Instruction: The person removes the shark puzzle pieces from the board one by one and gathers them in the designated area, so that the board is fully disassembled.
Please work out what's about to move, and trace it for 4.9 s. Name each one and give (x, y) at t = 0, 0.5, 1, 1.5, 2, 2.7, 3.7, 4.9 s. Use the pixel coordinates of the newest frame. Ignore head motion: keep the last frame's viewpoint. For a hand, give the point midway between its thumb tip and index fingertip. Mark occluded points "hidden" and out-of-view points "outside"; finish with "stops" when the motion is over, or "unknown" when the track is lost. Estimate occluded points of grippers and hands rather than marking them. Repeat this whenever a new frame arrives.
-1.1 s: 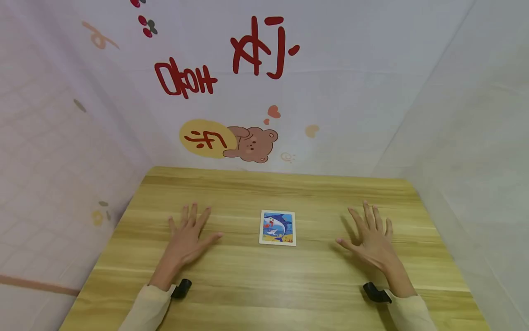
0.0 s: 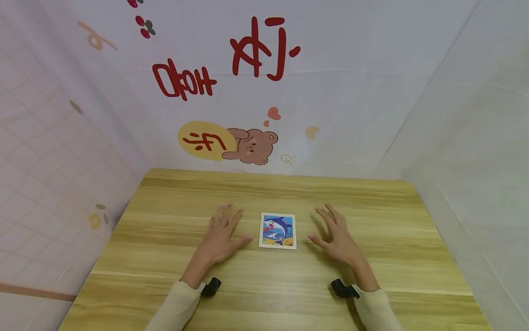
light blue corner puzzle piece: (288, 221) (288, 221) (288, 221) (288, 221) (288, 221) (285, 222) (285, 222) (317, 214)
right hand: (313, 224) (301, 224) (289, 227) (287, 228) (287, 228) (286, 226) (289, 226) (320, 214)

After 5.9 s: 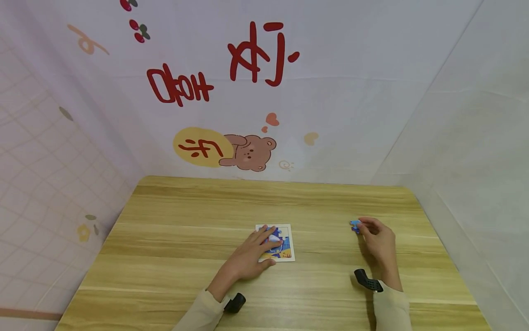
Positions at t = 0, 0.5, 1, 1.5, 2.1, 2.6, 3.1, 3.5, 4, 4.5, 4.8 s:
right hand: (361, 223) (364, 226) (365, 224) (365, 222) (350, 218) (326, 219) (300, 227) (286, 234) (280, 236) stops

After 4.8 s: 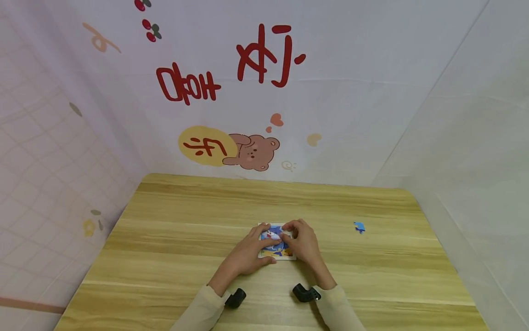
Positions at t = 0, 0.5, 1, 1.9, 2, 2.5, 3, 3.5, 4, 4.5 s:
dark blue shark fin puzzle piece: (276, 230) (276, 229) (281, 228) (326, 218) (330, 219) (342, 222) stops
right hand: (282, 235) (280, 236) (287, 230) (332, 219) (336, 220) (350, 223) (354, 225) (346, 225) (350, 226) (347, 220)

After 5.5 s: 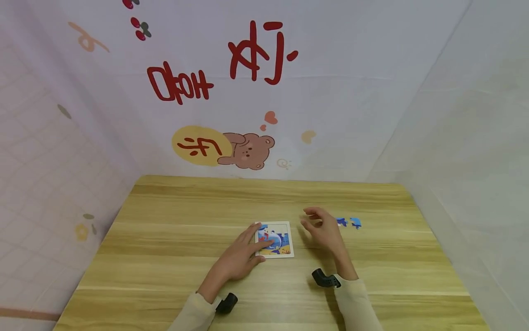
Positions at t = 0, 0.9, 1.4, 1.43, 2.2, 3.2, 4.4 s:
blue and white corner puzzle piece: (264, 228) (264, 228) (263, 229) (263, 229) (263, 228) (281, 224) (327, 223)
right hand: (304, 218) (273, 232) (268, 235) (267, 235) (266, 235) (285, 227) (334, 225)

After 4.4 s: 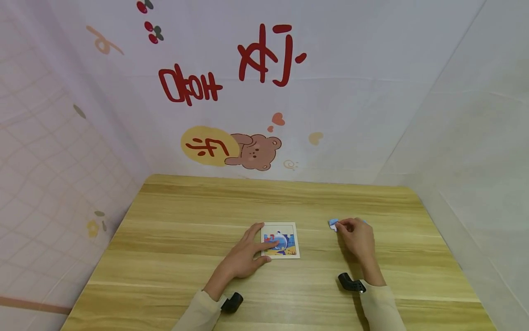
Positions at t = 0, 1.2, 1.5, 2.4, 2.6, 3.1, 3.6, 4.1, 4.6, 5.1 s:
blue shark body edge puzzle piece: (290, 240) (290, 240) (290, 240) (290, 240) (290, 240) (291, 241) (293, 239) (308, 231) (332, 229) (354, 234)
right hand: (340, 227) (340, 225) (330, 227) (293, 240) (292, 241) (293, 242) (298, 239) (315, 236) (340, 230) (363, 234)

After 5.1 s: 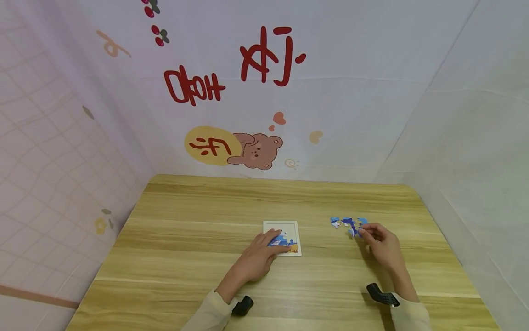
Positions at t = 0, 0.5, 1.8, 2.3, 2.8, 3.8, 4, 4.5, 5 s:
blue shark body edge puzzle piece: (355, 231) (366, 236) stops
right hand: (363, 231) (375, 234) (373, 233) (361, 227) (331, 231) (288, 237) stops

